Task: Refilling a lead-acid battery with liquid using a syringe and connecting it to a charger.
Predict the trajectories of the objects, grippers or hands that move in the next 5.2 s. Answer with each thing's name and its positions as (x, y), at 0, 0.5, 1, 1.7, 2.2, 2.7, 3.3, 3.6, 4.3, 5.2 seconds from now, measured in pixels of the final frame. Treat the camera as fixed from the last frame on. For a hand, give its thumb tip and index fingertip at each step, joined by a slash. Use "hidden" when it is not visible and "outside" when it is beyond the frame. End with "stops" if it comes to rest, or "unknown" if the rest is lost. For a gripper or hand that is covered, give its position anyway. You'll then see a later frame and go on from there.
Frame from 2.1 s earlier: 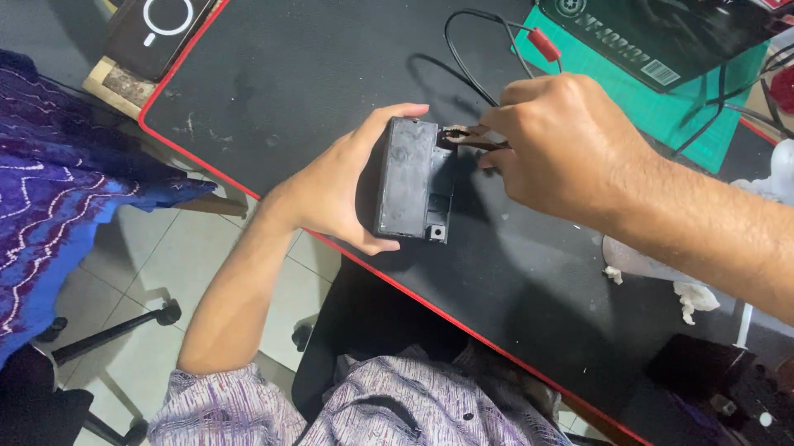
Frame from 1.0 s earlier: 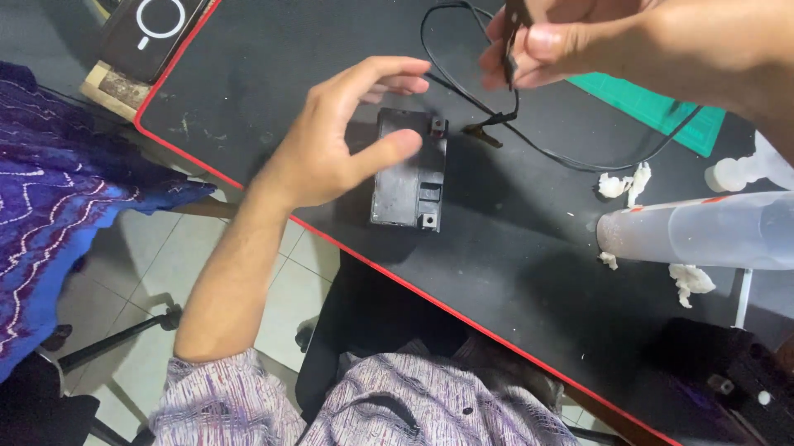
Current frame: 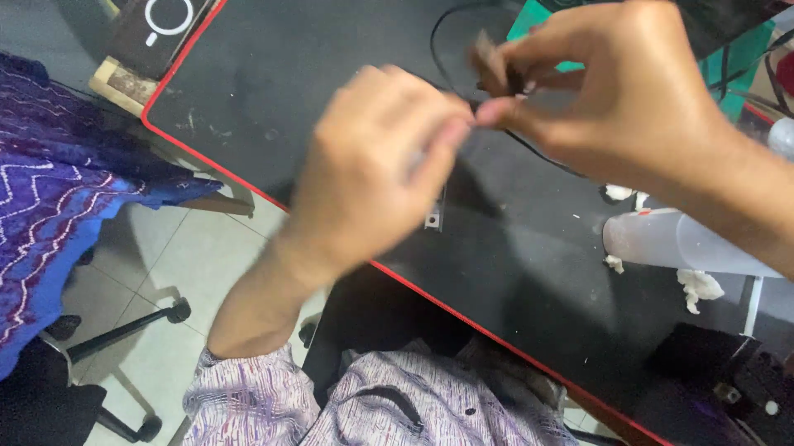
small black lead-acid battery: (433, 213) (410, 172) (409, 172) (411, 171) (414, 172) (412, 174) (413, 158) stops
copper alligator clip on red-sleeved lead: (494, 66) (465, 123) stops
copper alligator clip on black lead: (484, 131) (484, 131) (484, 131) (484, 131) (484, 131) (486, 140) (474, 219) (474, 240) (473, 248) (467, 256)
left hand: (466, 128)/(470, 110) (435, 133)/(443, 101) (430, 134)/(447, 102) (421, 120)/(447, 107) (410, 162)/(447, 133) (401, 165)/(446, 132) (481, 242)/(480, 201) (473, 243)/(477, 223) (477, 248)/(473, 231) (471, 254)/(471, 240)
right hand: (476, 111)/(494, 93) (483, 151)/(509, 140) (482, 148)/(502, 151) (481, 148)/(485, 140) (576, 123)/(564, 107) (503, 140)/(491, 133) (528, 188)/(501, 206) (519, 236)/(535, 174) (494, 238)/(491, 215) (473, 272)/(476, 227)

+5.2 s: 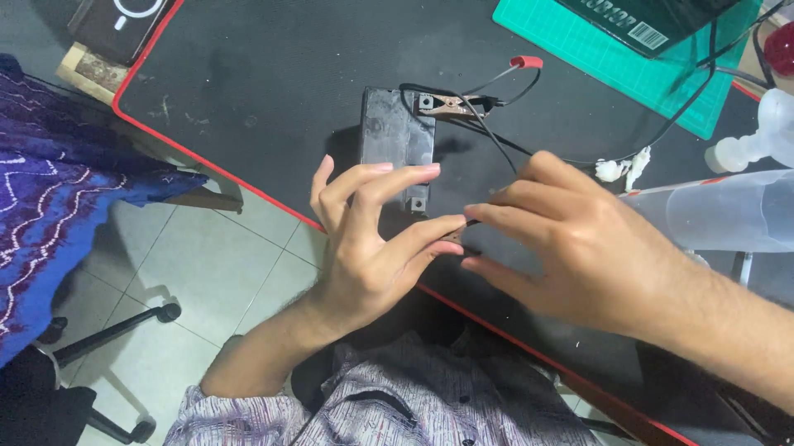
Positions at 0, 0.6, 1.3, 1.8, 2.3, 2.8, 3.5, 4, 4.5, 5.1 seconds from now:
small black lead-acid battery: (398, 146) (398, 146) (390, 149) (388, 150) (391, 152) (389, 152) (405, 60) (410, 14) outside outside
copper alligator clip on red-sleeved lead: (452, 105) (452, 105) (452, 105) (452, 105) (452, 105) (452, 105) (465, 20) hidden hidden hidden
copper alligator clip on black lead: (454, 235) (448, 229) (441, 203) (434, 205) (433, 207) (429, 210) (447, 123) (452, 48) (454, 24) (434, 9)
left hand: (463, 240)/(462, 225) (457, 251)/(447, 200) (410, 224)/(382, 100) (391, 222)/(378, 99) (427, 217)/(387, 107) (417, 240)/(373, 96) (410, 147)/outside (410, 81)/(408, 2) (423, 53)/outside (425, 34)/outside
right hand: (464, 259)/(467, 211) (469, 234)/(473, 220) (467, 207)/(495, 226) (457, 211)/(483, 231) (452, 203)/(476, 225) (442, 222)/(464, 213) (488, 266)/(480, 226) (486, 264)/(484, 232) (475, 188)/(502, 148) (485, 145)/(554, 139)

